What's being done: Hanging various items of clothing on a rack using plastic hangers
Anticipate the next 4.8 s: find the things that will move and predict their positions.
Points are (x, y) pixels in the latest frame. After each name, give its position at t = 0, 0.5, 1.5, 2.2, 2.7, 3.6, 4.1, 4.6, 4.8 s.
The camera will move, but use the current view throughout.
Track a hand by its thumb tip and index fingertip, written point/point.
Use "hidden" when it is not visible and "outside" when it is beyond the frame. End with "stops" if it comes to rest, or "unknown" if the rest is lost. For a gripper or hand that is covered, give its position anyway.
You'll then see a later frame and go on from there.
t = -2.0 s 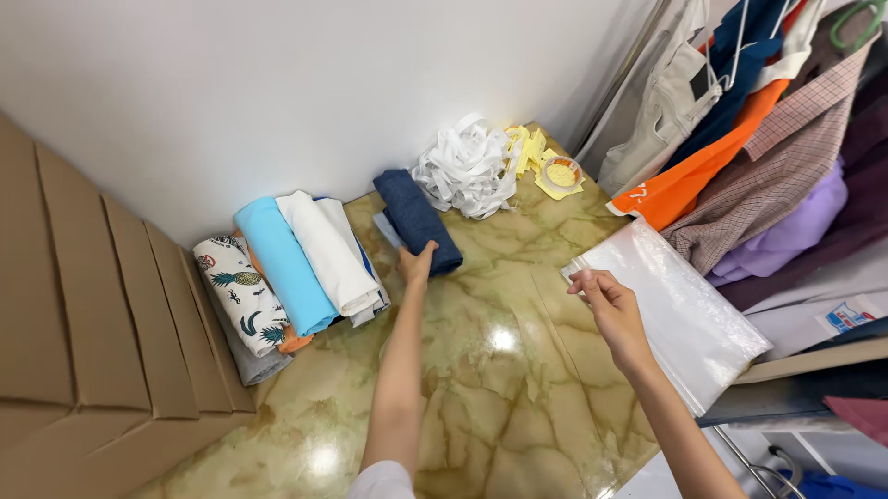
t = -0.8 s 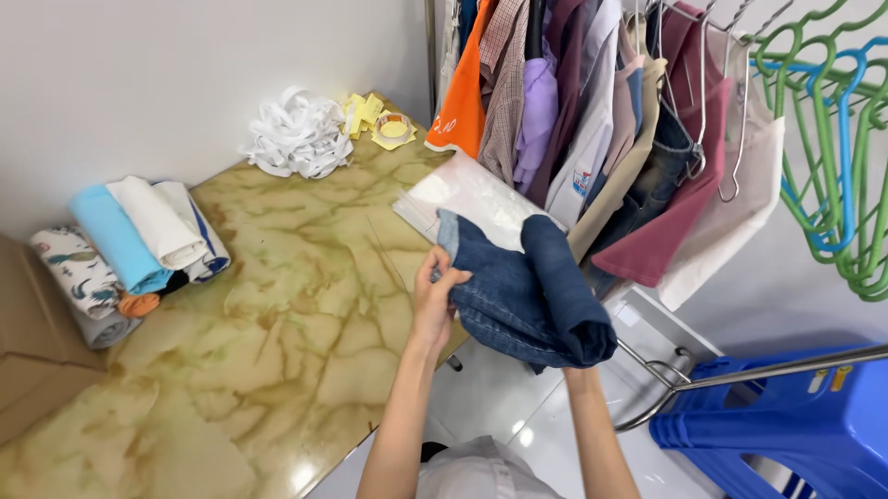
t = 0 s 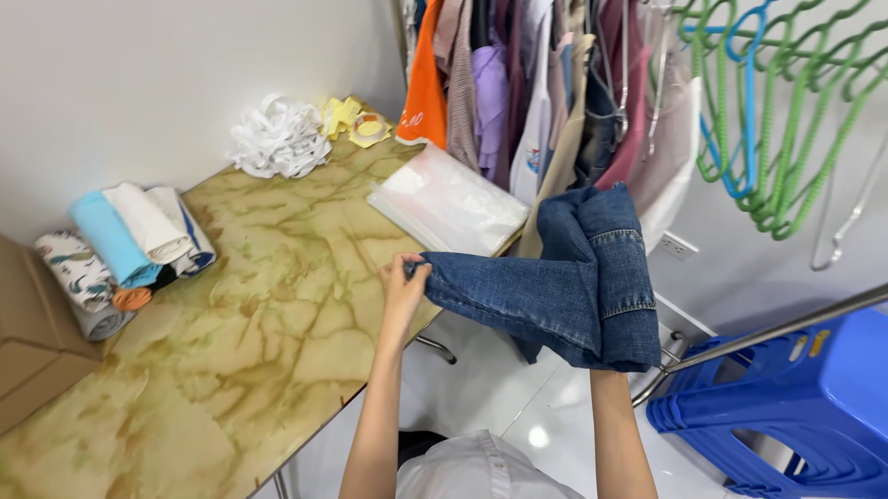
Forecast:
blue denim jeans: (569, 291) (591, 317) (590, 334) (583, 337) (570, 320) (559, 333) (560, 304) (520, 275) (516, 269)
left hand: (428, 267)/(419, 260) (575, 301)/(526, 217) (538, 267)/(534, 273) (515, 263)/(529, 274) (578, 304)/(566, 272) (445, 247)/(451, 247) (456, 244)/(448, 241) (441, 223)/(434, 216) (435, 213)/(427, 208)
right hand: (650, 295)/(616, 295) (703, 364)/(653, 350) (689, 346)/(626, 283) (628, 281)/(623, 298) (601, 292)/(618, 279) (714, 301)/(711, 305) (699, 240)/(680, 229) (636, 149)/(631, 148) (636, 136)/(623, 157)

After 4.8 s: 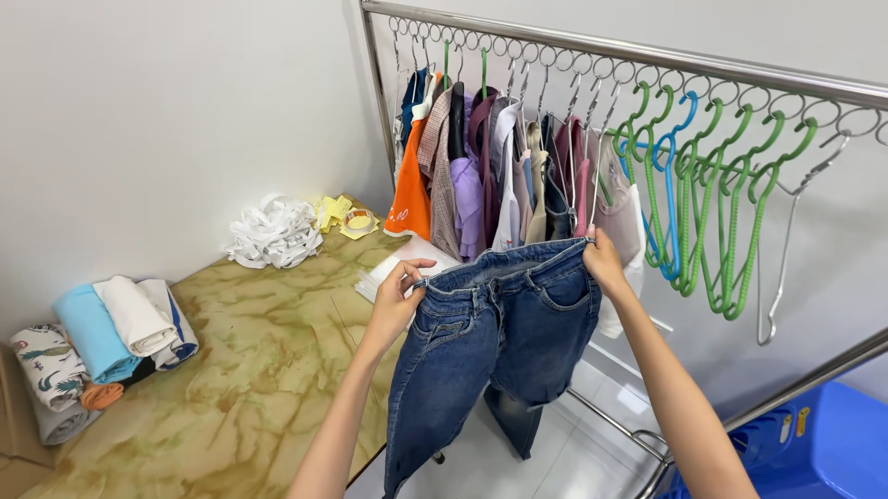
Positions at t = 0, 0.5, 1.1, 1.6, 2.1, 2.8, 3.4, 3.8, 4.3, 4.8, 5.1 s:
blue denim jeans: (497, 340) (506, 326) (520, 349) (553, 382) (532, 383) (532, 407) (533, 401) (530, 404) (525, 398) (515, 380) (515, 374)
silver wire hanger: (598, 173) (616, 171) (616, 212) (543, 275) (502, 293) (515, 298) (510, 299) (493, 300) (493, 293) (516, 295) (523, 289)
left hand: (422, 290)/(415, 285) (427, 280)/(423, 273) (449, 268)/(437, 263) (467, 287)/(410, 249) (437, 282)/(417, 278) (443, 288)/(415, 277) (436, 289)/(417, 289) (439, 294)/(416, 298) (430, 294)/(411, 304) (407, 294)/(415, 294) (408, 282)/(417, 285)
right hand: (589, 224)/(582, 241) (623, 223)/(607, 240) (665, 309)/(644, 322) (687, 342)/(678, 372) (648, 364)/(657, 395) (628, 405)/(608, 409) (618, 374)/(606, 390) (633, 388)/(596, 367) (621, 376)/(589, 351) (627, 375)/(614, 360) (651, 376)/(627, 357)

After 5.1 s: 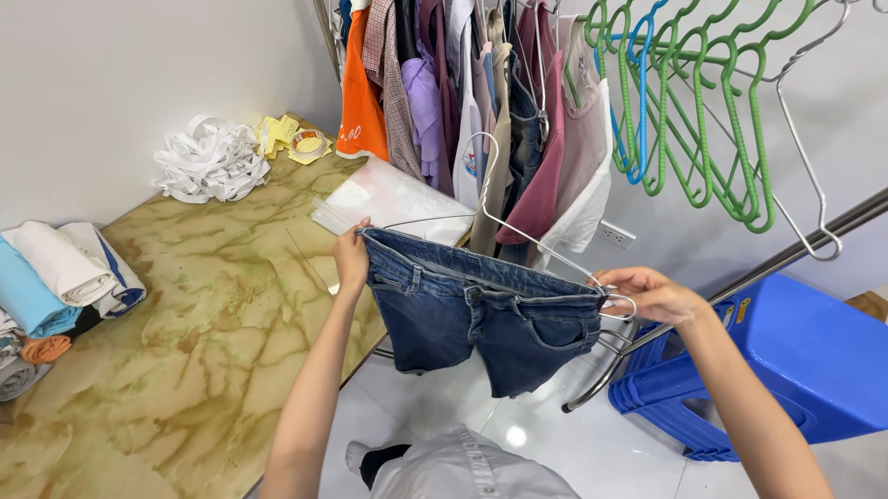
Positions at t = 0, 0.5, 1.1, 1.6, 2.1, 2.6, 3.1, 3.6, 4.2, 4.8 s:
blue denim jeans: (480, 310) (497, 312) (517, 290) (513, 286) (519, 308) (513, 321) (502, 318) (503, 314) (508, 325) (507, 294)
silver wire hanger: (483, 225) (516, 218) (552, 215) (549, 202) (565, 229) (561, 236) (560, 234) (557, 237) (550, 237) (539, 231)
left hand: (361, 220)/(373, 223) (380, 214)/(389, 235) (413, 214)/(422, 217) (396, 209)/(393, 202) (414, 271)/(422, 267) (403, 290)/(408, 288) (398, 273)/(406, 266) (395, 271)/(430, 263) (401, 276)/(433, 272) (415, 201)/(420, 215)
right hand: (617, 304)/(594, 286) (606, 257)/(602, 264) (641, 251)/(639, 253) (636, 242)/(637, 248) (646, 252)/(645, 261) (643, 253)/(641, 263) (637, 251)/(634, 260) (634, 254)/(632, 265) (635, 252)/(634, 263) (620, 265)/(621, 278)

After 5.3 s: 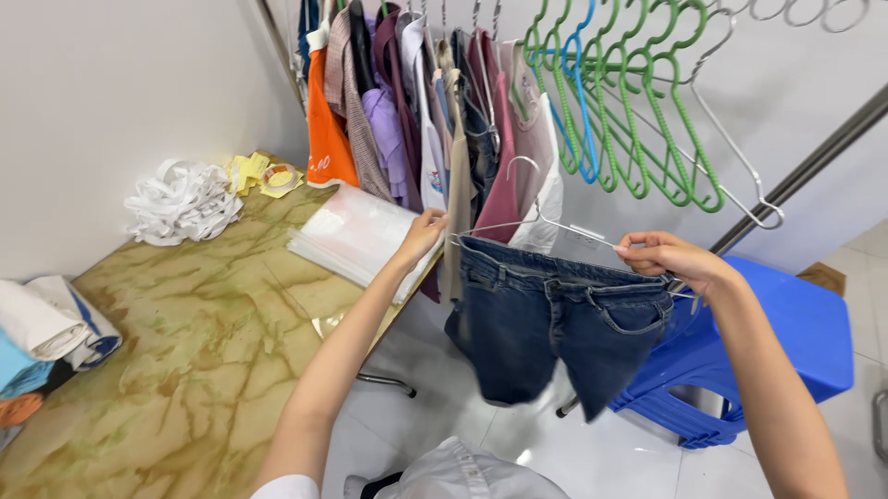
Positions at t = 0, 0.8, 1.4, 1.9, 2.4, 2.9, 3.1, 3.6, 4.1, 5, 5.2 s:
blue denim jeans: (552, 316) (556, 315) (541, 327) (592, 307) (516, 250) (500, 185) (506, 174) (501, 192) (492, 182) (400, 241) (400, 241)
silver wire hanger: (538, 229) (543, 205) (527, 205) (556, 198) (533, 135) (526, 66) (530, 47) (526, 79) (514, 103) hidden hidden
dusty pink shirt: (499, 166) (478, 156) (468, 154) (471, 170) (466, 181) (465, 181) (466, 180) (466, 182) (471, 191) (492, 177) (492, 177)
left hand: (446, 217)/(449, 216) (462, 197)/(453, 190) (424, 210)/(432, 197) (446, 215)/(457, 206) (464, 214)/(466, 209) (456, 212)/(460, 210) (461, 211)/(466, 211) (460, 212)/(465, 211) (467, 208)/(475, 203) (144, 309)/(152, 300) (66, 373)/(74, 362)
right hand: (615, 252)/(628, 263) (624, 235)/(605, 233) (596, 224)/(580, 225) (594, 231)/(587, 225) (538, 167)/(542, 158) (522, 91)/(525, 96) (524, 73)/(525, 78) (511, 119)/(519, 114) (498, 156)/(509, 132) (299, 204)/(294, 202) (231, 248)/(227, 241)

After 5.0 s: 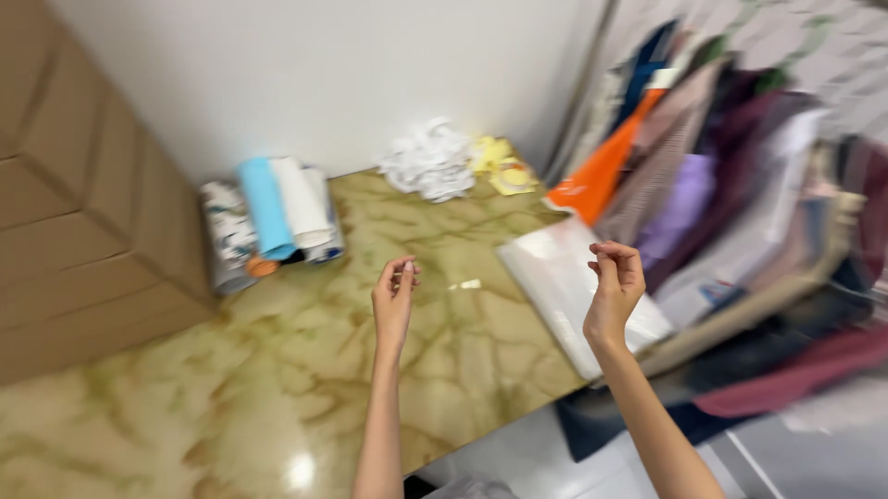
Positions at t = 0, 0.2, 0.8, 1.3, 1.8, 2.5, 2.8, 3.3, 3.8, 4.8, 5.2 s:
white shirt: (301, 202) (301, 202) (301, 202) (310, 204) (356, 251) (602, 322) (686, 397) (764, 490) outside outside outside
left hand: (408, 267)/(414, 261) (330, 284)/(336, 277) (260, 287)/(266, 282) (271, 282)/(277, 277) (329, 238)/(357, 244) (607, 359)/(594, 325) (662, 375)/(660, 381) (751, 449)/(725, 436) (629, 382)/(608, 375) (778, 480)/(731, 451) outside/(767, 479)
right hand: (600, 256)/(601, 253) (489, 245)/(489, 237) (372, 245)/(374, 244) (321, 222)/(337, 231) (380, 253)/(382, 253) (601, 338)/(605, 330) (689, 417)/(703, 402) outside/(797, 460) outside outside/(750, 482) outside/(792, 487)

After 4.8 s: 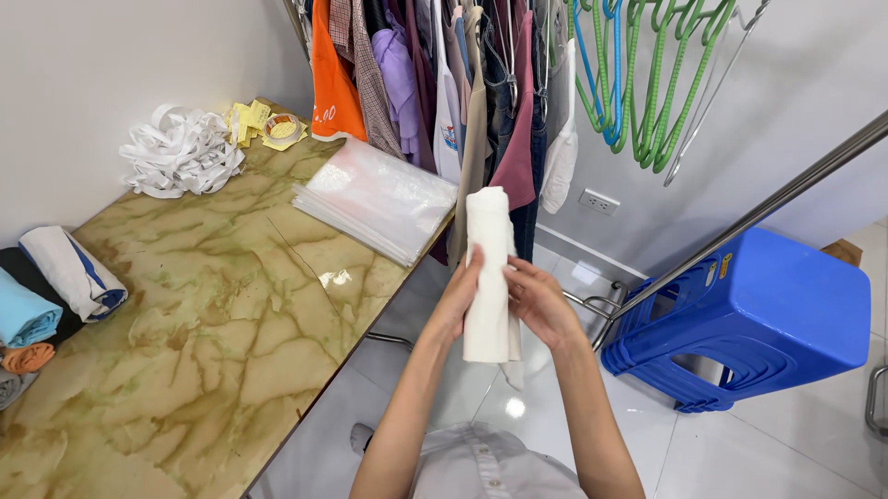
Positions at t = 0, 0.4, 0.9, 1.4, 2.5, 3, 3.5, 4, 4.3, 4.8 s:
white shirt: (488, 277) (506, 268) (488, 278) (480, 275) (507, 272) (513, 304) (499, 326) (495, 311) (495, 298) (491, 299)
left hand: (483, 242)/(480, 245) (512, 252)/(504, 248) (485, 251)/(478, 258) (476, 242)/(484, 253) (467, 240)/(485, 253) (508, 265)/(499, 269) (500, 270)/(493, 288) (490, 262)/(493, 279) (469, 253)/(477, 261) (388, 242)/(380, 237)
right hand: (504, 272)/(503, 258) (501, 285)/(521, 243) (491, 290)/(493, 257) (498, 270)/(505, 234) (491, 274)/(494, 255) (513, 280)/(505, 268) (490, 301)/(490, 297) (491, 293)/(497, 292) (531, 263)/(530, 268) (615, 234)/(619, 241)

